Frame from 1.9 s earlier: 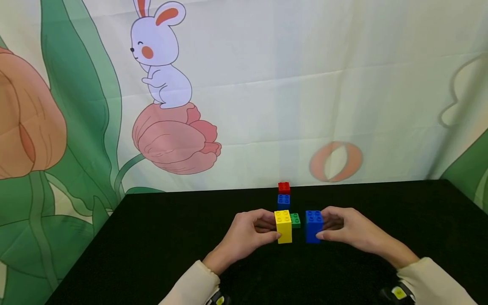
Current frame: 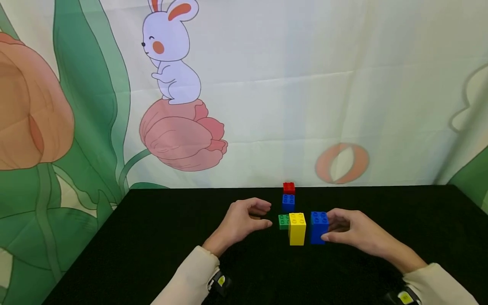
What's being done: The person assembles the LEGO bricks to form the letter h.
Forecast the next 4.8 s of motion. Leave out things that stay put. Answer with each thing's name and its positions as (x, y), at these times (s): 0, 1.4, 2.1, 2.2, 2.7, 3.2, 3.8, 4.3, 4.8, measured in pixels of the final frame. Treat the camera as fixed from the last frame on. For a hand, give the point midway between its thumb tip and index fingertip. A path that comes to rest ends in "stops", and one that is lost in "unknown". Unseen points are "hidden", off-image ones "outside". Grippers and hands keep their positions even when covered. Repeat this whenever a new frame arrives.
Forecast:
flat green brick: (285, 222) (287, 221) (287, 219) (290, 216) (292, 205) (305, 206) (308, 212) stops
left hand: (269, 210) (279, 215) (279, 212) (279, 211) (277, 201) (288, 202) (291, 206) stops

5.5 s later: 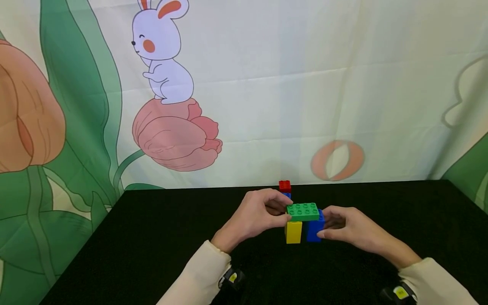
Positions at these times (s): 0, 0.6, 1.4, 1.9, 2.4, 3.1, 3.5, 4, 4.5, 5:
right hand: (312, 220) (312, 220) (312, 220) (312, 220) (312, 220) (309, 200) (308, 203) stops

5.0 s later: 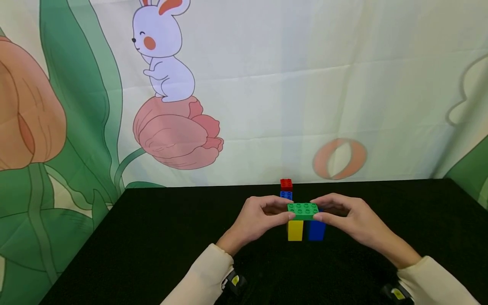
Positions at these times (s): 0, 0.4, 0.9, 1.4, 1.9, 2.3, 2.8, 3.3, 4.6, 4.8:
left hand: (289, 205) (289, 206) (289, 207) (288, 208) (288, 209) (279, 199) (277, 190) (281, 190) (280, 190) (278, 185)

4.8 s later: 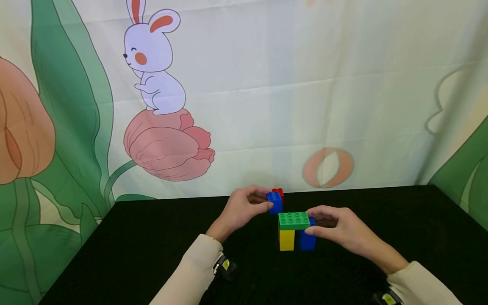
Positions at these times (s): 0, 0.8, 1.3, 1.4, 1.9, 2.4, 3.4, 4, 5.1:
small blue brick: (275, 202) (283, 201) (288, 209) stops
left hand: (269, 195) (277, 194) (281, 201) (281, 201) (281, 202) (280, 204) (281, 206) (280, 206) (266, 190)

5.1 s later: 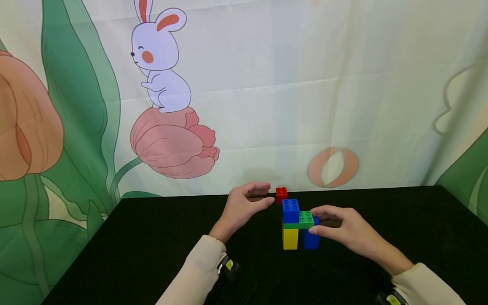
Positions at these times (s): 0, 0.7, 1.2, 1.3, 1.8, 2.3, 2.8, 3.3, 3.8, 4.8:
left hand: (270, 189) (273, 184) (274, 186) (275, 187) (276, 189) (276, 189) (274, 185) (275, 179) (276, 181) (283, 189)

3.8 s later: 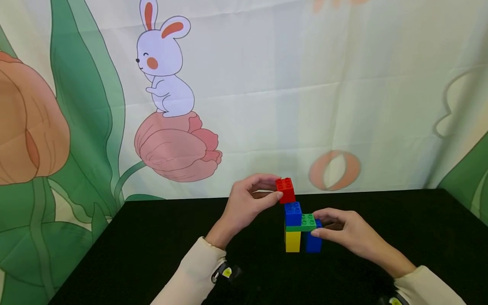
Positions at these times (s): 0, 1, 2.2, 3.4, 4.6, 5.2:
small red brick: (286, 191) (293, 200) stops
left hand: (278, 184) (285, 192) (286, 194) (286, 196) (280, 193) (255, 199)

